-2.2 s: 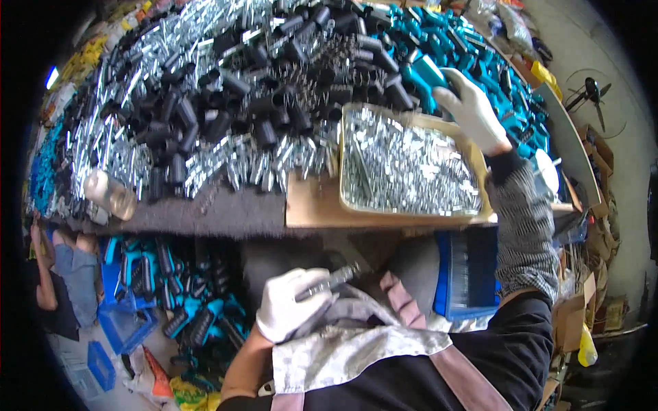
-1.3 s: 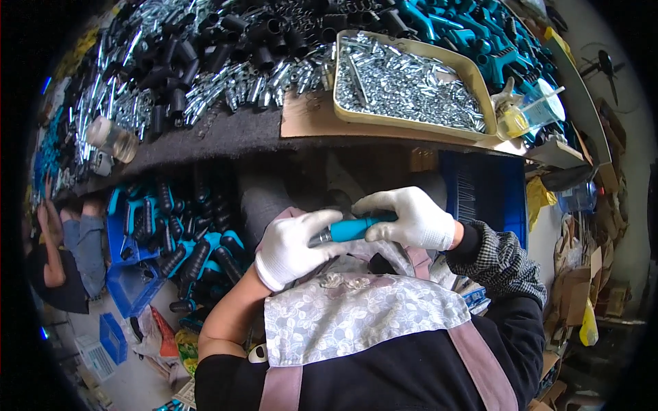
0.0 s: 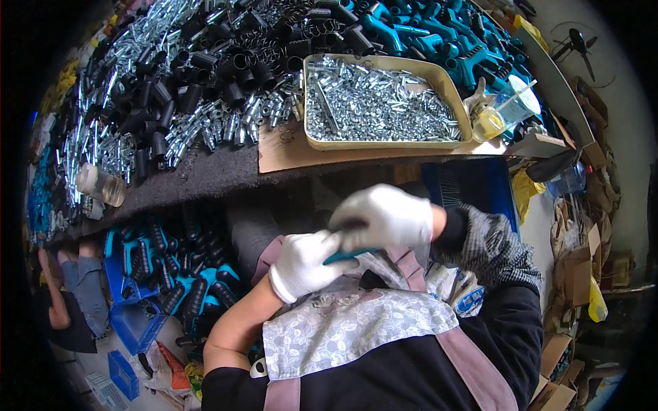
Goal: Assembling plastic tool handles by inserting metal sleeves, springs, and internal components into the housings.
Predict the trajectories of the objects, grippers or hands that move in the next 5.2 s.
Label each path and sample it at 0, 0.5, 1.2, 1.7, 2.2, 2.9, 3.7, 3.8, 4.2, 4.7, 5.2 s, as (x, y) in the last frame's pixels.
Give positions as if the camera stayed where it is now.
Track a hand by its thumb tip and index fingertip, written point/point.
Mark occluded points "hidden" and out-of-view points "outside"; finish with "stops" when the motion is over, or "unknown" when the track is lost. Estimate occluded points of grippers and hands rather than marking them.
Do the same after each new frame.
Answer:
teal slotted plastic sleeve: (344, 256) (342, 236) (316, 246) (330, 255) (336, 258) (333, 236) (329, 242) (326, 246) (330, 242) (329, 231) (323, 231)
left hand: (351, 265)/(350, 234) (337, 254)/(334, 224) (331, 249)/(324, 225) (340, 269)/(335, 241) (343, 271)/(342, 241) (327, 255)/(323, 227) (325, 257)/(321, 208) (323, 258)/(320, 207) (320, 257)/(320, 208) (319, 251)/(317, 223) (317, 253)/(315, 227)
right hand: (348, 245)/(339, 225) (403, 96)/(405, 91) (341, 239)/(337, 230) (339, 260)/(349, 251) (341, 259)/(346, 256) (361, 111)/(367, 107) (329, 225)/(332, 222) (322, 233)/(327, 230) (337, 255)/(327, 232) (364, 116)/(366, 110) (362, 122)/(366, 116)

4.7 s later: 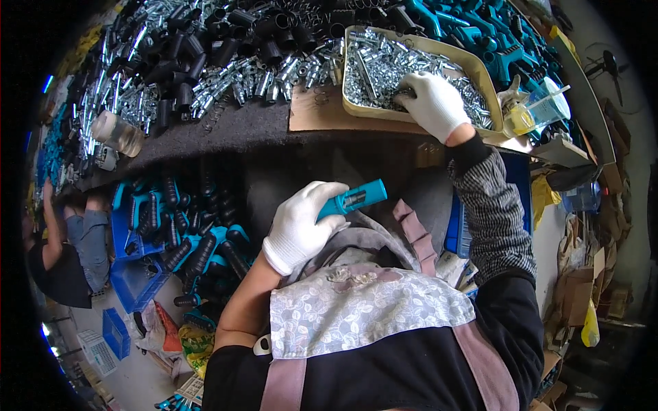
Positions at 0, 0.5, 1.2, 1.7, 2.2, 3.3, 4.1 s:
steel barrel assembly: hidden hidden (320, 249) (318, 241) stops
teal slotted plastic sleeve: (353, 199) (346, 199) (334, 197) (334, 171) stops
left hand: (340, 219)/(342, 189) (337, 221)/(337, 196) (326, 208)/(333, 195) (333, 197)/(328, 174) (327, 192)/(325, 171) (324, 198)/(327, 175) (331, 202)/(329, 175)
right hand: (400, 92)/(402, 87) (396, 98)/(400, 94) (401, 78)/(400, 73) (343, 193)/(348, 182) (338, 183)/(345, 179) (333, 191)/(330, 175) (336, 187)/(345, 184)

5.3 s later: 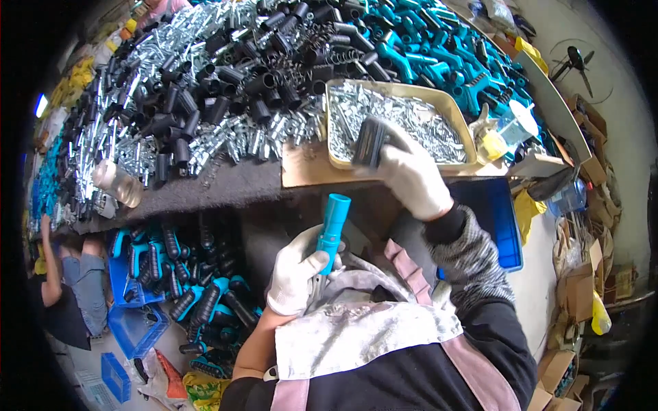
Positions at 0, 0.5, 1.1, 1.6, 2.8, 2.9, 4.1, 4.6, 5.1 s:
steel barrel assembly: (317, 288) (330, 291) (328, 297) hidden hidden hidden hidden hidden hidden
teal slotted plastic sleeve: (332, 230) (336, 253) (340, 255) (337, 245) (342, 228) (339, 230) (309, 281) (303, 278) hidden
black ribbed plastic sleeve: (369, 144) (342, 219) (342, 241) (338, 239) (339, 231) (338, 232) (329, 274) (327, 270) (314, 256)
teal pistol handle with black grip: hidden hidden hidden hidden (447, 61) (434, 58) (370, 269) (381, 264) (376, 262)
left hand: (325, 249)/(327, 227) (332, 250)/(342, 238) (345, 258)/(345, 255) (342, 254)/(341, 251) (351, 248)/(332, 223) (352, 250)/(332, 224) (327, 289)/(323, 260) (323, 290)/(316, 264) (308, 265)/(300, 252)
right hand: (386, 135)/(374, 107) (355, 222)/(344, 185) (445, 123)/(443, 120) (444, 109)/(449, 105) (434, 69)/(444, 61) (426, 67)/(434, 58) (373, 276)/(354, 256) (362, 272)/(348, 257) (359, 241)/(340, 231)

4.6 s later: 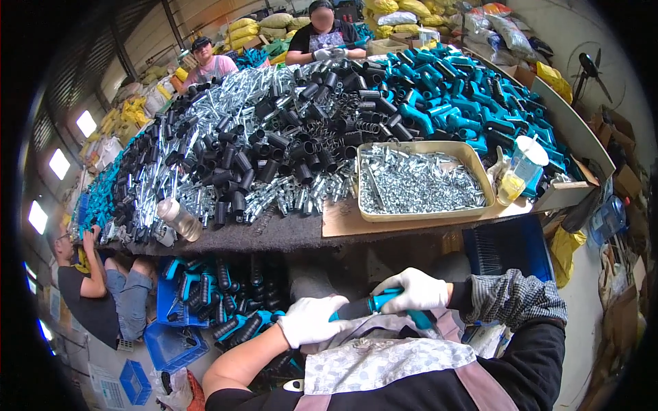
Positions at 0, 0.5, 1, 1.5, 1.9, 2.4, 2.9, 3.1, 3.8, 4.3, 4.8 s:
steel barrel assembly: hidden hidden hidden hidden hidden (280, 307) (343, 260) (345, 271) (369, 253) (352, 288) (359, 294)
teal slotted plastic sleeve: (334, 315) hidden hidden hidden hidden hidden (362, 284) (367, 294) (385, 280) (373, 294) (384, 298)
black ribbed plastic sleeve: (355, 309) (346, 298) (336, 291) (330, 310) (336, 309) (350, 316) (380, 307) (384, 315) (399, 309) hidden hidden
teal pistol handle with black grip: (403, 304) (399, 302) (370, 270) (375, 290) (386, 299) (397, 309) (397, 329) (402, 331) (411, 327) (437, 287) (436, 289)
small steel nozzle fitting: hidden hidden hidden hidden hidden hidden hidden hidden (314, 239) (323, 281) (335, 287)
left hand: (351, 326)/(347, 304) (340, 306)/(334, 295) (338, 305)/(331, 296) (342, 312)/(336, 304) (344, 314)/(338, 305) (333, 312)/(335, 306) (289, 214)/(276, 207) (286, 212)/(277, 206) (311, 239)/(312, 235) (335, 281)/(332, 275) (341, 295)/(334, 264)
right hand: (384, 310)/(375, 299) (379, 282)/(367, 276) (381, 280)/(369, 264) (398, 252)/(378, 242) (366, 314)/(355, 304) (386, 278)/(387, 288) (371, 293)/(361, 290) (388, 284)/(363, 296) (387, 301)/(378, 288) (368, 307)/(361, 280) (371, 305)/(366, 291)

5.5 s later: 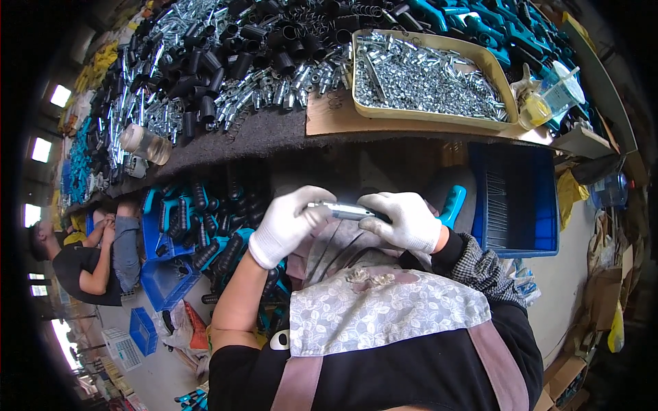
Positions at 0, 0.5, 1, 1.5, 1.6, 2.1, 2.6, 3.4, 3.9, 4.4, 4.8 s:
steel barrel assembly: (352, 212) (357, 208) (359, 211) (430, 161) (408, 181) hidden hidden hidden hidden hidden hidden
teal slotted plastic sleeve: hidden hidden (383, 215) (390, 181) (379, 197) hidden hidden hidden (301, 183) hidden hidden
black ribbed plastic sleeve: hidden hidden hidden (352, 198) (346, 215) hidden hidden hidden (289, 184) hidden hidden
teal pistol handle with black grip: (451, 208) (453, 204) (440, 198) (317, 218) (310, 232) (363, 220) (373, 204) (312, 198) (257, 193) (211, 223) hidden
small steel nozzle fitting: (322, 207) (329, 204) (329, 206) (460, 141) (424, 172) hidden hidden hidden hidden hidden hidden
left hand: (329, 216)/(329, 192) (329, 217)/(338, 205) (345, 226)/(330, 181) (332, 238)/(335, 193) (321, 239)/(322, 203) (366, 232)/(363, 214) (375, 215)/(369, 197) (373, 203)/(370, 197) (257, 213)/(242, 184) (215, 230)/(205, 218) (195, 213)/(191, 197)
right hand: (366, 227)/(363, 203) (368, 225)/(366, 200) (374, 222)/(366, 207) (485, 134)/(443, 123) (435, 148)/(420, 159) (365, 216)/(363, 212) (365, 202)/(362, 195) (368, 176)/(366, 173) (420, 176)/(411, 176) (396, 181)/(388, 182) (389, 187)/(384, 191)

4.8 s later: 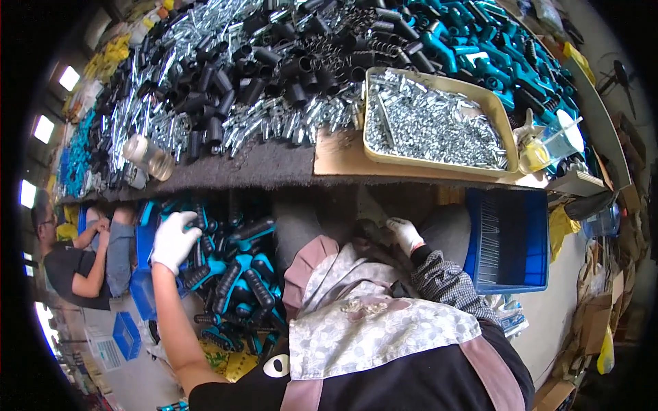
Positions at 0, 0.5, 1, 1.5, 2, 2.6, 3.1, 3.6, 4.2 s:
steel tube: hidden hidden hidden hidden hidden (295, 47) (282, 22) (243, 127) (258, 200)
left hand: (196, 232)/(192, 215) (271, 234)/(266, 213) (223, 263)/(209, 259) (262, 196)/(256, 191) (279, 49)/(274, 48) (285, 54)/(285, 50) (286, 33)/(282, 30) (241, 141)/(245, 116) (254, 217)/(260, 193)
right hand: (387, 221)/(382, 224) (383, 228)/(379, 227) (372, 235)/(368, 233) (458, 40)/(456, 39) (311, 26)/(307, 27) (327, 23)/(320, 22) (341, 19)/(349, 18) (316, 26)/(318, 23) (328, 33)/(330, 30)

